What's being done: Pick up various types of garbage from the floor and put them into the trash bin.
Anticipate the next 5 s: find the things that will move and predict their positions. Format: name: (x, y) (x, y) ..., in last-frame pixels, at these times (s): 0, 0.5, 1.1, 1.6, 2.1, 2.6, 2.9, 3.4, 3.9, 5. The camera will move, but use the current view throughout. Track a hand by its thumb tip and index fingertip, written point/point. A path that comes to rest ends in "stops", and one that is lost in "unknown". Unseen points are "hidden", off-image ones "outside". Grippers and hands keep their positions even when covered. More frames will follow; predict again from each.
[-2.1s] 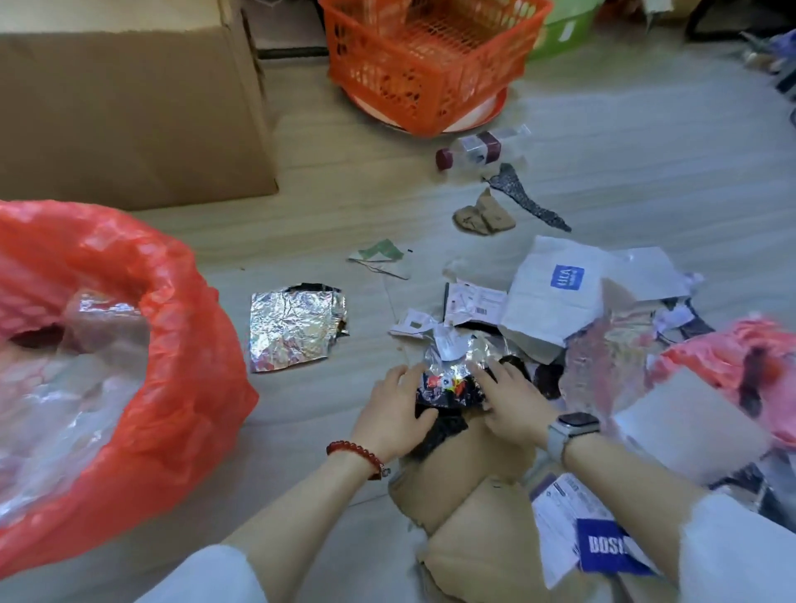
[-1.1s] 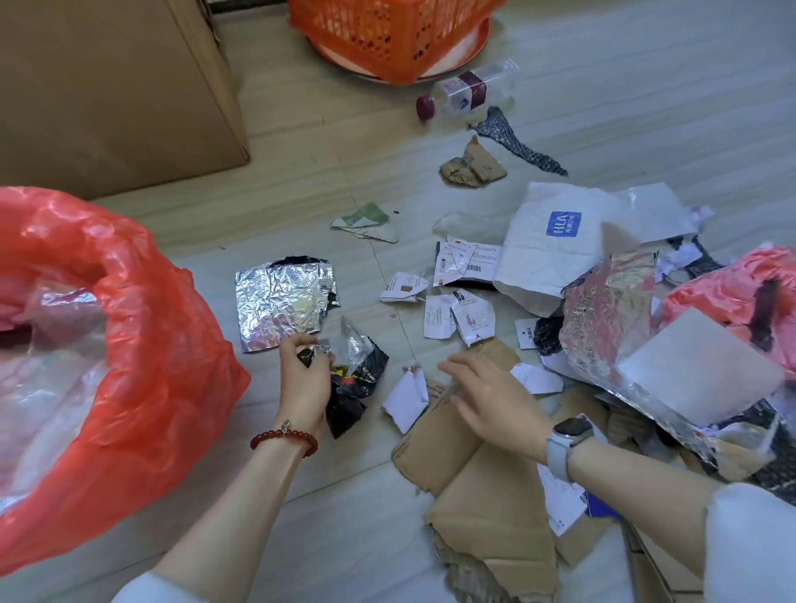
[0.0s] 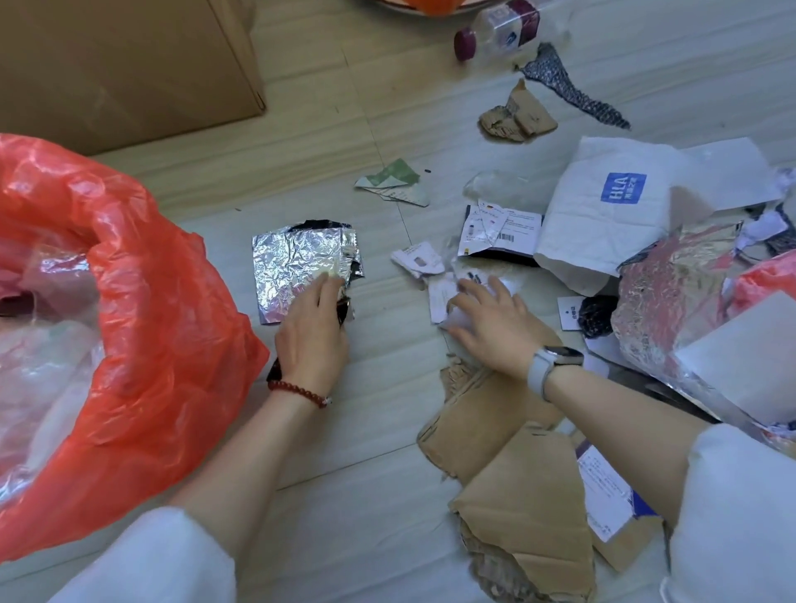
small black foil wrapper: (338, 311) (346, 286) (366, 290) (382, 252) hidden outside outside hidden hidden hidden
square silver foil piece: (303, 264) (319, 274) (309, 304) (283, 340) hidden hidden hidden hidden hidden hidden
bunch of white paper labels: (458, 296) (446, 303) (436, 312) (475, 268) outside outside outside hidden hidden hidden
dark blue BOSIE tag: (666, 501) (666, 501) (666, 501) (666, 501) (666, 501) (666, 501) (666, 501) (666, 501) (651, 488) (600, 355)
left hand: (326, 318)/(336, 278) (370, 295)/(348, 271) (355, 325)/(360, 307) (362, 295)/(377, 265) outside outside (56, 198)/(110, 182) (572, 363)/(564, 343) (573, 383)/(576, 364) (568, 323)/(578, 317)
right hand: (449, 321)/(449, 297) (460, 330)/(451, 314) (480, 357)/(466, 339) (474, 275)/(492, 294) (115, 33)/(113, 72) outside (229, 177)/(195, 184) (672, 399)/(643, 381) (674, 528)/(667, 463) (688, 421)/(710, 361)

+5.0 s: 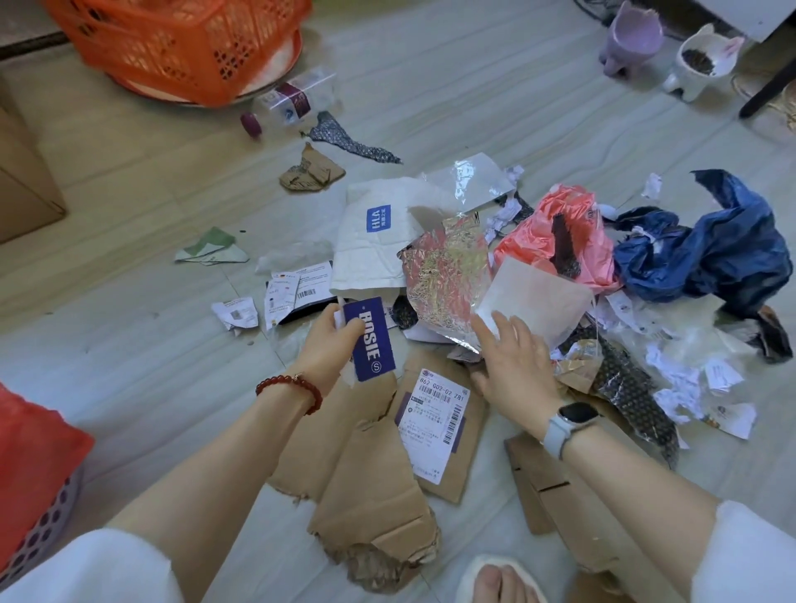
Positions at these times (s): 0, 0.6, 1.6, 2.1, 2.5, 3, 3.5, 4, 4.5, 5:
dark blue BOSIE tag: (369, 338) (371, 324) (336, 304) (354, 301) (399, 333) (390, 336) (393, 331) (396, 326) (385, 331) (359, 345)
black and red foil snack bag: (445, 276) (424, 325) (369, 361) (384, 360) (405, 346) (416, 335) (394, 353) (394, 374) (384, 369) (358, 383)
bunch of paper and tape scraps: hidden hidden hidden hidden hidden hidden (430, 323) (529, 396) (531, 363) (486, 354)
left hand: (361, 322)/(365, 315) (372, 288)/(382, 280) (374, 295)/(385, 310) (363, 317)/(375, 291) (389, 356)/(410, 308) (409, 358)/(406, 307) (391, 337)/(398, 316) (382, 355)/(406, 316) (414, 362)/(399, 304) (365, 365)/(377, 325)
right hand: (479, 368)/(477, 317) (433, 303)/(441, 313) (415, 379)/(360, 342) (405, 353)/(409, 347) (400, 304)/(379, 327) (417, 325)/(415, 321) (430, 328)/(430, 321) (528, 409)/(521, 378) (519, 355)/(520, 323) (430, 373)/(436, 346)

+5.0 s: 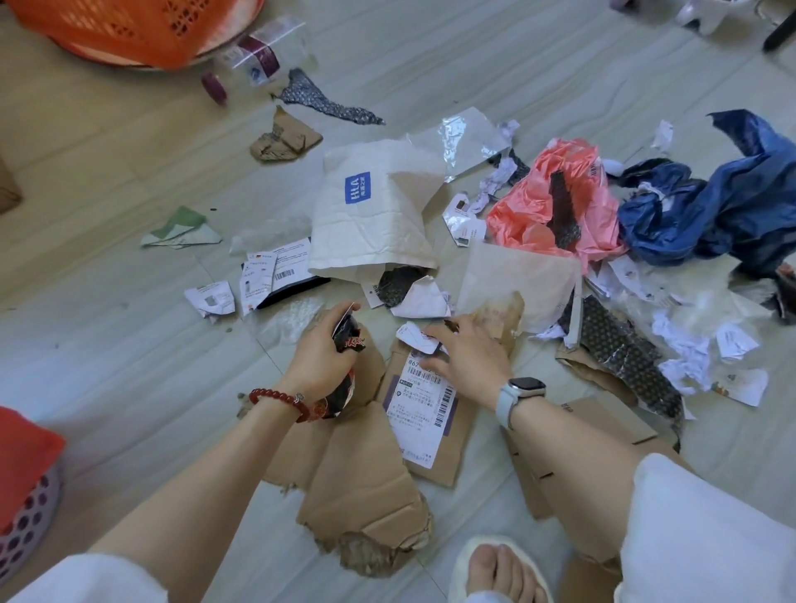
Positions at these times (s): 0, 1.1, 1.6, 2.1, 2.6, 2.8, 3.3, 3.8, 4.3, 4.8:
dark blue BOSIE tag: (341, 327) (403, 342) (393, 339) (399, 344) (333, 283) (295, 249) outside outside stops
black and red foil snack bag: (345, 367) (307, 357) (304, 351) (309, 353) (287, 335) (276, 325) outside outside stops
bunch of paper and tape scraps: (479, 329) (524, 347) (518, 356) (495, 348) (498, 310) (436, 266) outside outside stops
left hand: (349, 348)/(361, 305) (378, 352)/(417, 318) (380, 339)/(404, 316) (365, 359)/(391, 341) (348, 303)/(372, 286) (279, 255)/(307, 236) outside outside outside outside
right hand: (420, 353)/(427, 324) (513, 359)/(522, 333) (517, 374)/(516, 354) (489, 348)/(495, 348) (491, 286)/(490, 293) (430, 242)/(423, 248) outside outside outside outside

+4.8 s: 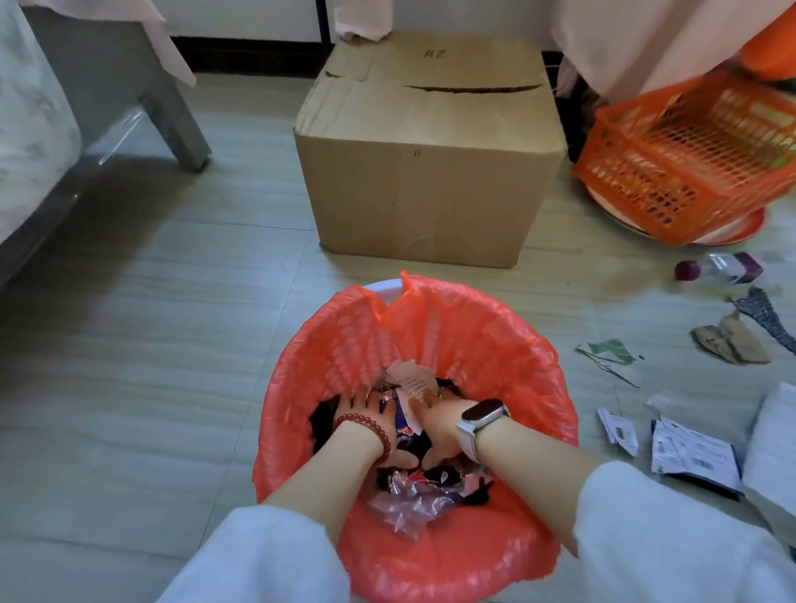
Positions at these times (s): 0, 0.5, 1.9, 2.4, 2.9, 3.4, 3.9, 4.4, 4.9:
crumpled white paper scraps: outside outside outside outside outside outside outside outside (774, 592)
left hand: (415, 454)/(391, 393) (603, 320)/(592, 298) outside outside outside outside outside (770, 540)/outside (729, 524)/(767, 522)
right hand: (423, 459)/(417, 401) (684, 332)/(652, 322) outside outside outside outside outside outside outside

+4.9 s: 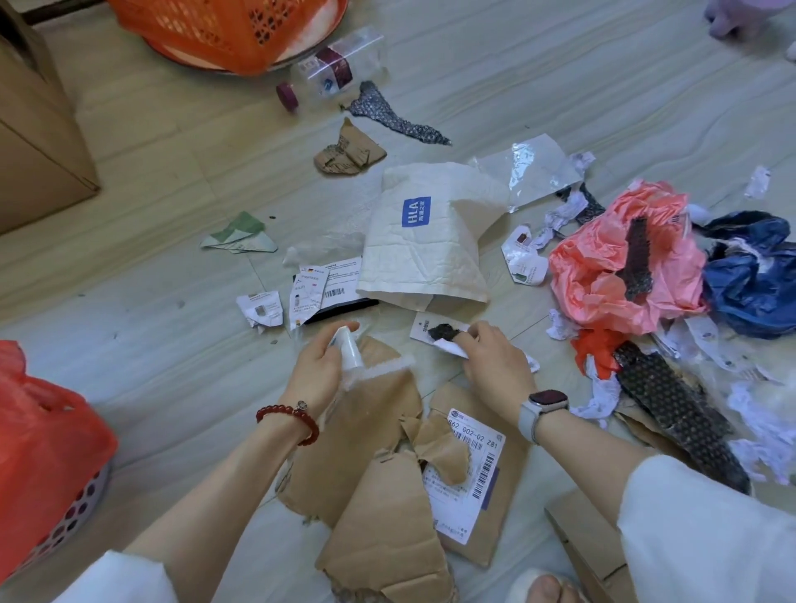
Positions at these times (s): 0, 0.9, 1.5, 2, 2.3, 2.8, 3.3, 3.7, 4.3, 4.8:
translucent white plastic pouch: (350, 351) (319, 338) (412, 341) (375, 344) (410, 357) (432, 439) (340, 354) (295, 359) (325, 347) (334, 348)
small black bubble wrap scrap: (444, 332) (416, 361) (423, 370) (401, 368) (411, 413) hidden hidden hidden hidden hidden
light blue and white tag: (430, 327) (430, 327) (434, 332) (457, 326) (571, 372) (534, 406) (523, 379) (483, 380) (422, 368) (422, 368)
crumpled white paper scraps: (453, 347) (483, 360) (478, 351) (474, 343) (594, 381) (553, 406) hidden hidden hidden (474, 365)
small brown paper scrap: (438, 446) (438, 446) (438, 446) (438, 446) (438, 446) (448, 459) hidden hidden hidden hidden
left hand: (330, 345)/(360, 320) (340, 350)/(338, 331) (421, 346)/(400, 330) (377, 353)/(385, 344) (418, 362)/(427, 349) (445, 460)/(447, 421) (362, 370)/(344, 377) (286, 370)/(284, 377) (319, 355)/(318, 341) (325, 357)/(324, 335)
right hand: (477, 367)/(468, 357) (483, 362)/(483, 340) (463, 374)/(457, 355) (483, 341)/(473, 339) (592, 387)/(588, 388) (568, 434)/(559, 422) (541, 385)/(520, 355) (508, 355)/(498, 368) (474, 377)/(479, 377) (466, 361)/(468, 358)

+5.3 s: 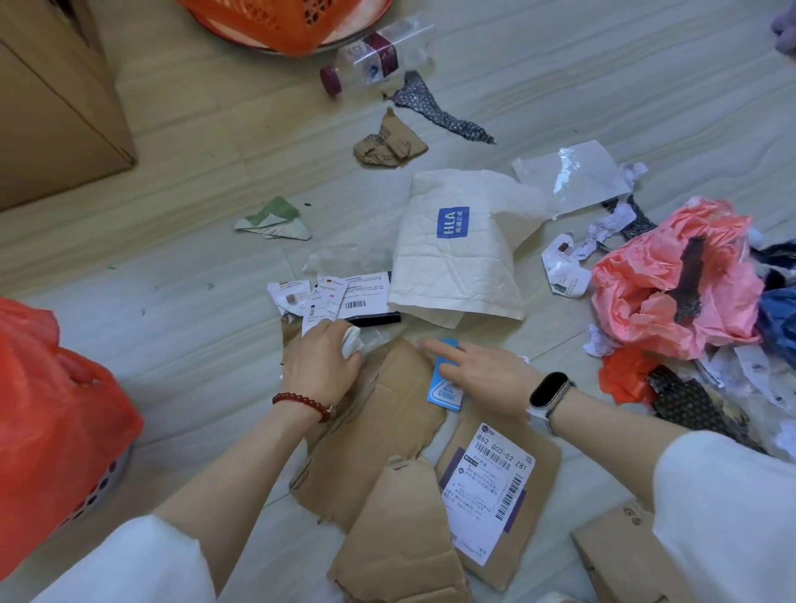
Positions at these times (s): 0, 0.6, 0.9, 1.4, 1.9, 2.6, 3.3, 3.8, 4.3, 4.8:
translucent white plastic pouch: (351, 339) (259, 243) outside outside stops
small black bubble wrap scrap: hidden (278, 313) outside outside outside stops
light blue and white tag: (446, 375) (366, 303) (7, 210) outside stops
crumpled white paper scraps: (460, 345) (391, 296) (108, 175) outside stops
black-edged white card with labels: (352, 300) (352, 300) (352, 300) (352, 300) (352, 300) (311, 292) (292, 294) (281, 313) (248, 306) (252, 317)
crumpled clear plastic film: (357, 343) (357, 343) (357, 343) (357, 343) (357, 343) (357, 343) (357, 343) (357, 343) (357, 343) (329, 333)
left hand: (351, 343)/(347, 342) (233, 239)/(228, 248) outside outside (185, 255)/(197, 228) (282, 309)/(279, 254) (217, 263)/(197, 283) (269, 297)/(261, 249) (212, 332)/(235, 278) (232, 334)/(239, 289)
right hand: (463, 367)/(448, 371) (364, 292)/(363, 292) outside outside (285, 262)/(284, 243) (367, 289)/(334, 270) (328, 287)/(316, 286) (283, 300)/(284, 297) (320, 373)/(299, 293) (341, 317)/(335, 311)

